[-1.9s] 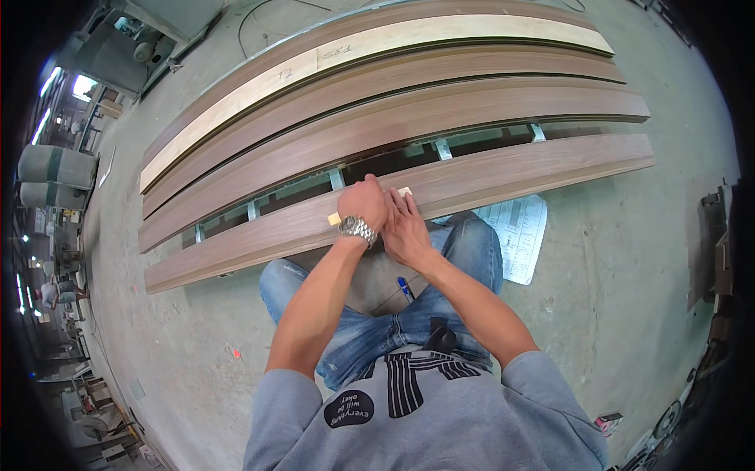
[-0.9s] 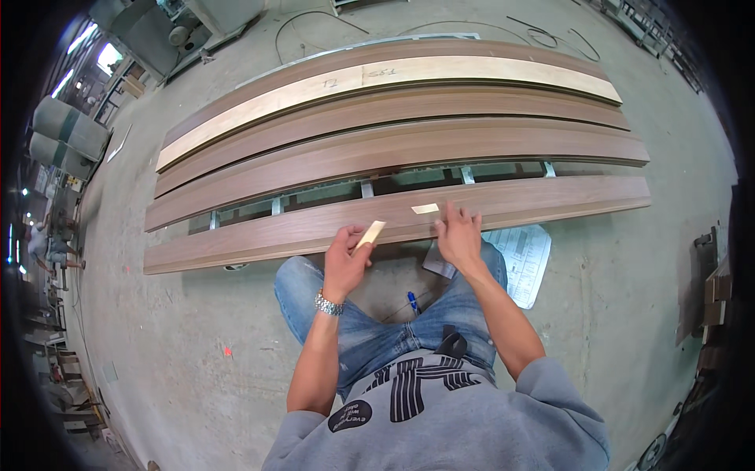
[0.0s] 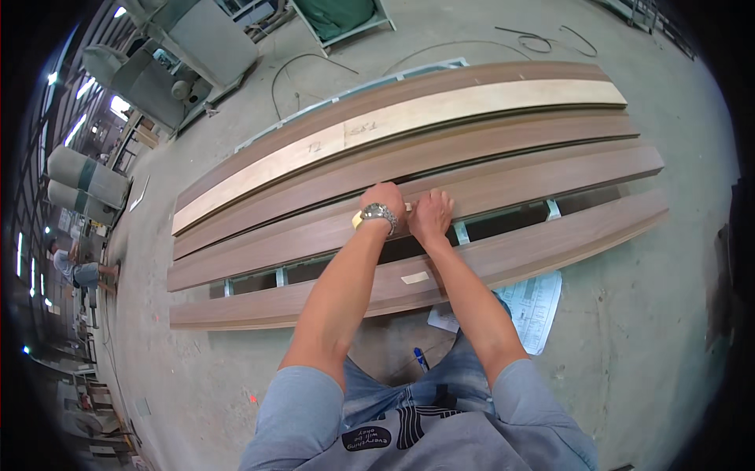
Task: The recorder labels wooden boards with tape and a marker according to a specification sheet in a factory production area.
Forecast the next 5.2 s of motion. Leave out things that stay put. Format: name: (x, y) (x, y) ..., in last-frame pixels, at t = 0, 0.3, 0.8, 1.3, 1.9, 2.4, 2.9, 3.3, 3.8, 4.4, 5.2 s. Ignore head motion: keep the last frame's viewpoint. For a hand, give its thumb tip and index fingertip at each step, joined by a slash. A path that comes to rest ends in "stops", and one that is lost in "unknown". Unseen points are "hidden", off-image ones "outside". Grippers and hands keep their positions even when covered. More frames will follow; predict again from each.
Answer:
roll of masking tape: (359, 218) (359, 213) (357, 212) (366, 215) (256, 322) (326, 416) (329, 428) hidden hidden hidden hidden
blue marker pen: (421, 359) (421, 359) (421, 359) (421, 359) (421, 359) (421, 359) (411, 347) (450, 274) (437, 280) stops
left hand: (398, 205)/(391, 200) (398, 207)/(393, 199) (400, 201)/(395, 196) (407, 197)/(402, 194) (255, 319)/(257, 317) (336, 413)/(334, 415) (309, 408)/(306, 408) (307, 283)/(301, 277) (351, 277)/(340, 269) (351, 277)/(340, 269) unknown
right hand: (416, 204)/(424, 203) (417, 203)/(424, 200) (406, 226)/(407, 203) (403, 229)/(404, 207) (424, 218)/(430, 196) (390, 339)/(399, 338) (419, 364)/(422, 358) (428, 275)/(434, 272) (418, 278)/(422, 274) stops

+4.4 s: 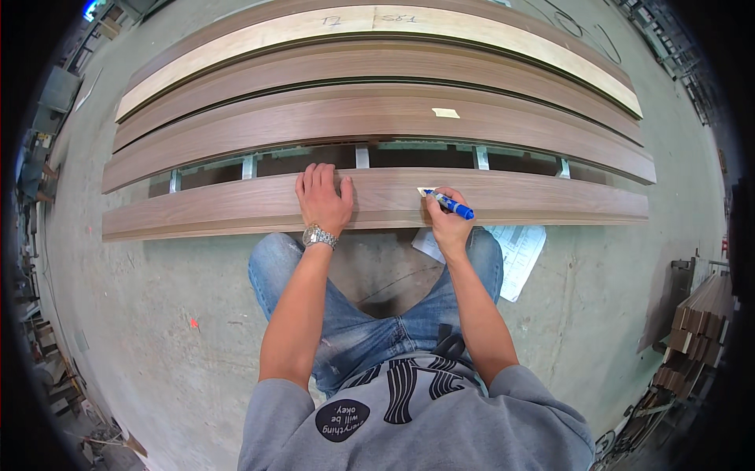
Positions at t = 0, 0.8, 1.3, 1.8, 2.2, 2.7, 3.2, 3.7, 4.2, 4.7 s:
blue marker pen: (451, 204) (453, 203) (461, 207) (453, 205) (460, 205) (458, 206) (462, 204) (464, 205) (483, 170) (470, 120)
right hand: (431, 196)/(436, 193) (435, 197)/(440, 193) (440, 196)/(444, 194) (434, 198)/(438, 196) (440, 197)/(444, 193) (439, 197)/(444, 194) (444, 196)/(448, 194) (448, 196)/(452, 194) (460, 160)/(464, 158) (450, 114)/(454, 115)

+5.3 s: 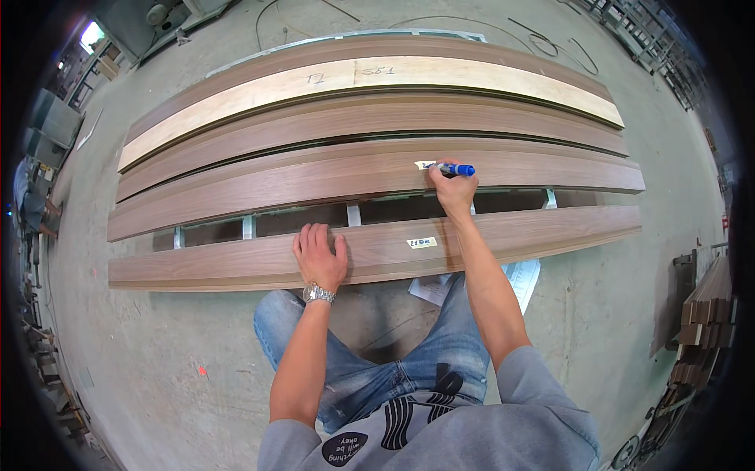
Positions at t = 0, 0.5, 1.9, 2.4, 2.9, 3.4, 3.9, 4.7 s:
blue marker pen: (454, 168) (458, 168) (463, 161) (460, 161) (459, 161) (457, 270) (393, 301) (399, 334)
right hand: (434, 167)/(439, 166) (438, 164)/(444, 165) (441, 162)/(443, 163) (440, 162)/(442, 162) (440, 161)/(442, 161) (431, 274)/(432, 277) (384, 325)/(393, 322) (470, 231)/(458, 231)

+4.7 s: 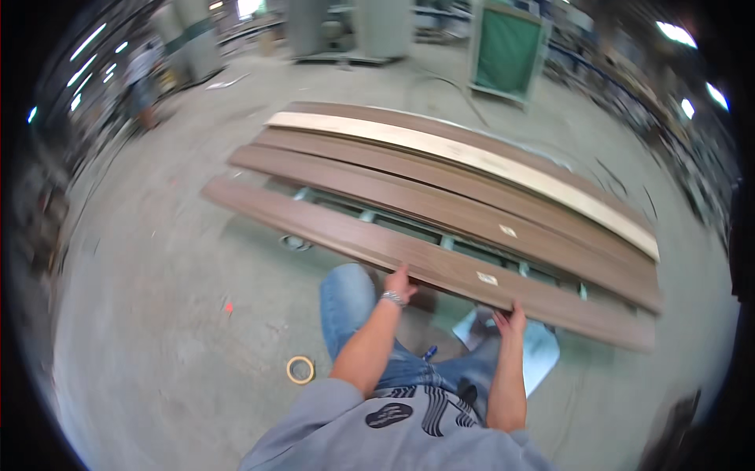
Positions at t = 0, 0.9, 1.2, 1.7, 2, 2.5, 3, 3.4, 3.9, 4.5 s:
long brown wooden board: (448, 270) (456, 274) (518, 296) hidden hidden hidden hidden hidden hidden hidden
left hand: (404, 263)/(404, 269) (375, 245)/(382, 246) (364, 246)/(371, 248) (409, 158)/(427, 193) (632, 345)/(595, 347) (640, 462)/(612, 461) unknown
right hand: (515, 295)/(506, 297) (518, 302)/(514, 305) (580, 339)/(576, 334) unknown

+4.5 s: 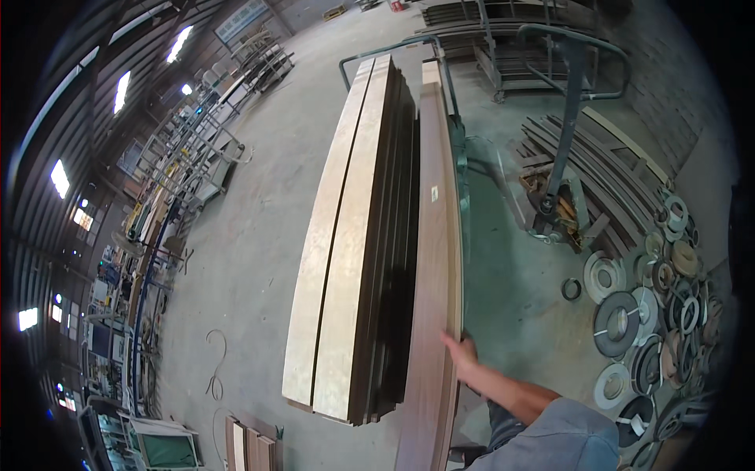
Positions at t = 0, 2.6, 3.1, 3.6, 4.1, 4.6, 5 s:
long brown wooden board: (267, 457) (267, 457) (267, 457) (267, 457) (267, 457) (267, 457) outside
right hand: (443, 338)/(452, 345) (412, 452)/(419, 449) outside outside outside outside outside

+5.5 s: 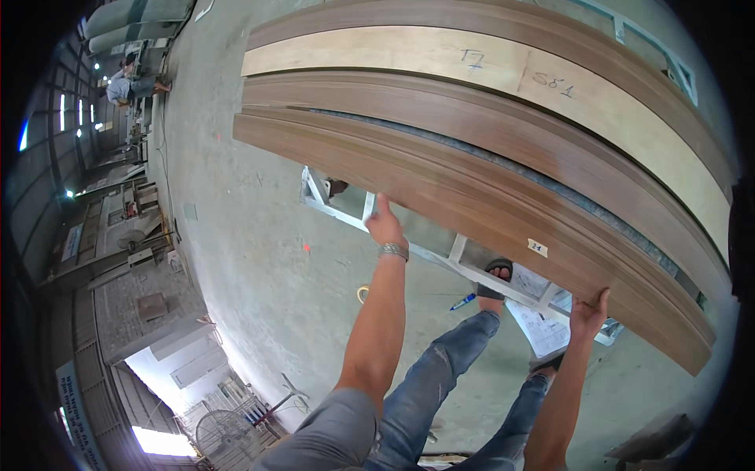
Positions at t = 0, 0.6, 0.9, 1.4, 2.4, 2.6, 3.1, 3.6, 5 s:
long brown wooden board: (484, 214) (508, 349) outside hidden hidden hidden hidden hidden hidden
left hand: (389, 193)/(389, 203) (417, 303)/(427, 282) (332, 428)/(359, 397) outside outside outside outside unknown
right hand: (608, 294)/(601, 281) (620, 407)/(618, 387) outside/(642, 455) unknown

